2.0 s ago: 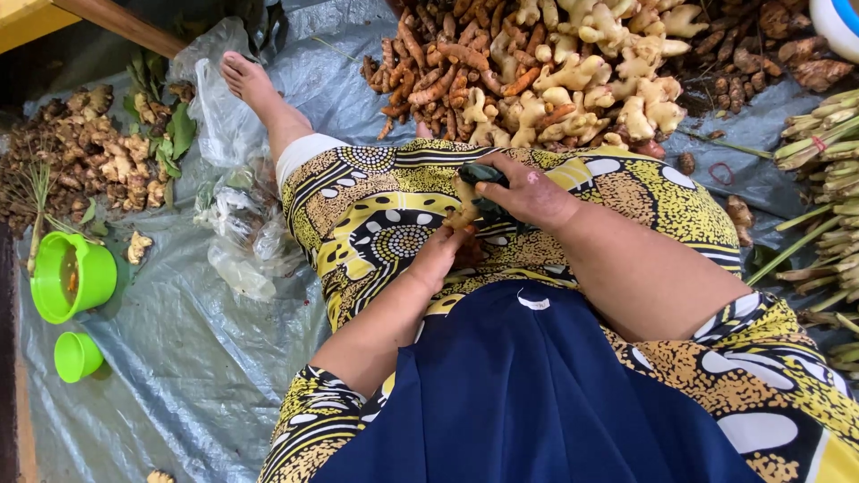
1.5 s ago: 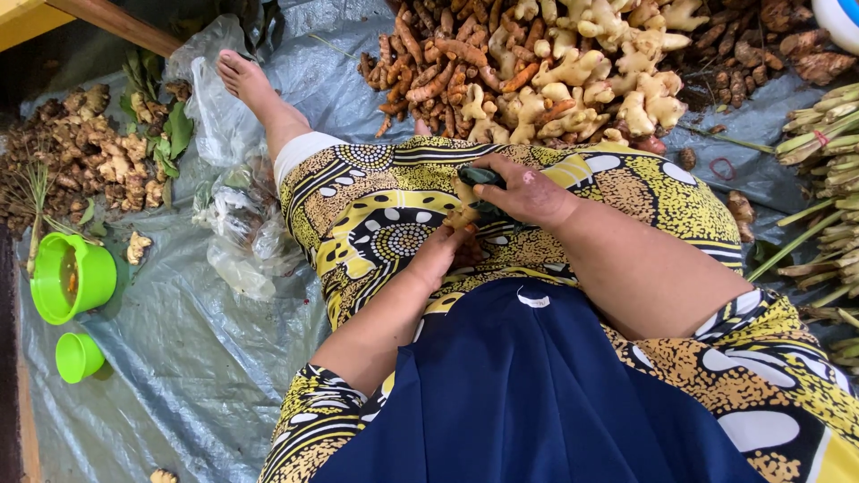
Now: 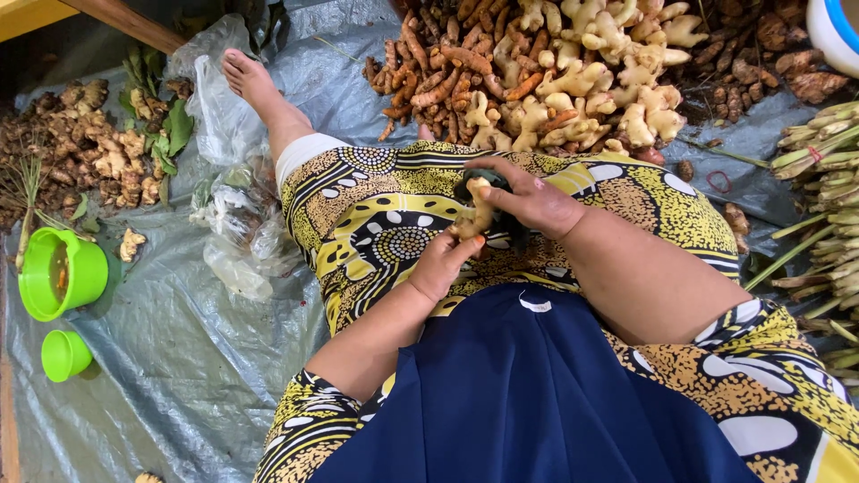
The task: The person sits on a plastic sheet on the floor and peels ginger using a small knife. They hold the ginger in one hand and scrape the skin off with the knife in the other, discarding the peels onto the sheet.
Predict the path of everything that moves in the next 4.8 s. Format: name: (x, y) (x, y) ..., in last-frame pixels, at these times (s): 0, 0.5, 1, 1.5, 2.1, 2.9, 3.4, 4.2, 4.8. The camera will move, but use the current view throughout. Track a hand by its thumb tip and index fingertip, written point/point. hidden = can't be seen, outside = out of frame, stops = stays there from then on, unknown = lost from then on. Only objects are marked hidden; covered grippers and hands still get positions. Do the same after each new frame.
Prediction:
pale ginger root piece: (478, 215) (480, 215) (478, 220) (487, 234) (475, 223) (478, 225) (476, 215) stops
dark green cloth: (491, 190) (482, 177) (468, 189) (481, 194) (471, 184) (473, 183) (495, 193) (501, 207) (496, 204)
left hand: (479, 241)/(480, 242) (477, 233)/(476, 245) (469, 230)/(466, 249) (483, 240)/(484, 253) (471, 231)/(477, 247) (476, 233)/(480, 243) (471, 234)/(477, 228) (472, 229)/(477, 227) (473, 230)/(476, 221)
right hand: (479, 185)/(466, 159) (485, 169)/(470, 163) (482, 185)/(455, 176) (468, 196)/(459, 174) (480, 193)/(458, 181) (480, 192)/(471, 191) (487, 181)/(473, 167) (491, 178)/(482, 171) (485, 181)/(475, 170)

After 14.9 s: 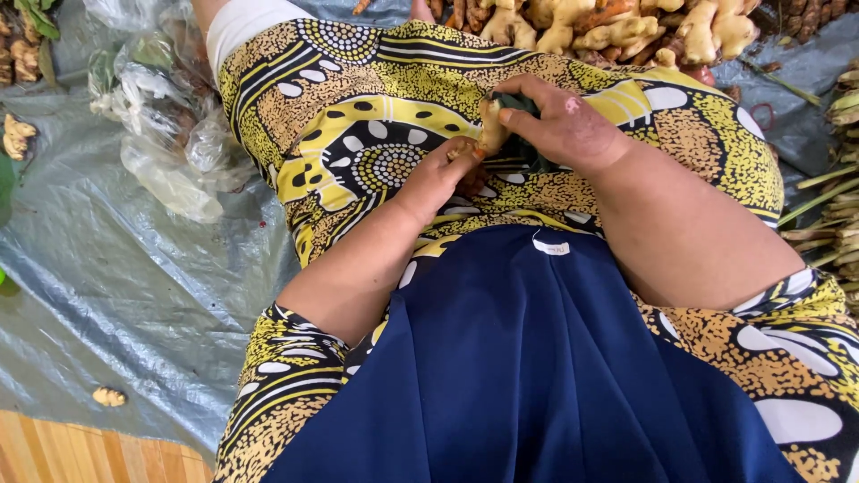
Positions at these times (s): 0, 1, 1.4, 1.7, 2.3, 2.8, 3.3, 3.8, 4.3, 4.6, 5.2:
dark green cloth: (518, 123) (515, 91) (519, 105) (509, 110) (521, 150) stops
left hand: (481, 153)/(482, 158) (476, 152)/(481, 159) (483, 165)/(485, 163) (482, 163)/(487, 152) (480, 167)/(484, 161) (487, 171)/(490, 164) (488, 169)/(489, 164) (493, 172)/(495, 166) (482, 165)/(484, 158) stops
right hand: (504, 113)/(495, 92) (520, 119)/(503, 65) (500, 105)/(493, 75) (494, 129)/(489, 84) (502, 123)/(491, 96) (506, 115)/(496, 93) (504, 118)/(496, 95) (503, 123)/(496, 97) (501, 118)/(493, 100) (503, 112)/(495, 92) (505, 111)/(498, 96)

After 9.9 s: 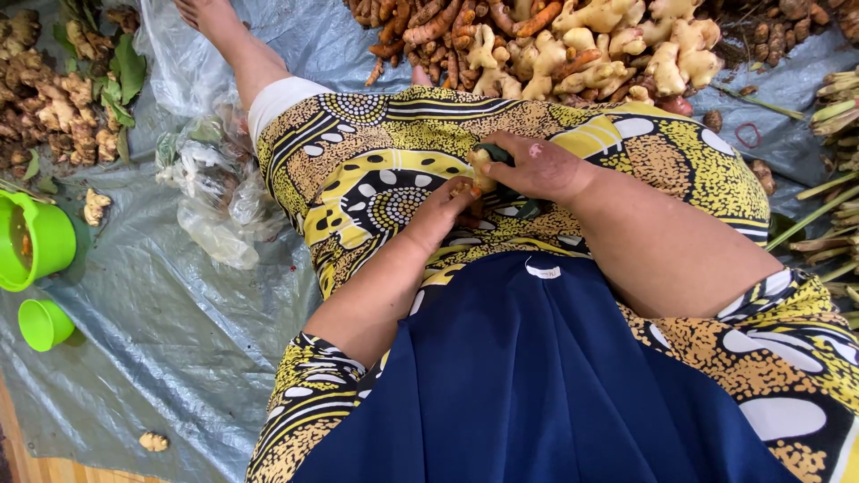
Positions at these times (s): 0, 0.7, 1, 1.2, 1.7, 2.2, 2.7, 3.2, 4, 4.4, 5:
pale ginger root piece: (481, 173) (479, 172) (471, 168) (476, 184) (478, 205) (483, 194) (489, 173) (494, 173) (494, 158) stops
dark green cloth: (506, 168) (509, 157) (525, 127) (495, 154) (486, 168) (494, 148) (510, 131) (510, 131) (523, 125) (515, 128) (516, 127)
left hand: (477, 187)/(477, 179) (474, 190)/(476, 176) (466, 188)/(469, 190) (469, 189)/(478, 194) (485, 204)/(489, 209) (477, 203)/(482, 198) (479, 201)/(488, 216) (482, 198)/(493, 192) (470, 187)/(485, 186) (467, 186)/(480, 180) (471, 187)/(482, 175)
right hand: (480, 164)/(479, 145) (495, 130)/(486, 124) (545, 96)/(531, 78) (495, 155)/(480, 107) (481, 153)/(473, 139) (478, 163)/(474, 119) (497, 143)/(500, 101) (490, 141)/(494, 102) (503, 123)/(509, 95) (498, 126)/(498, 102) (505, 125)/(503, 107)

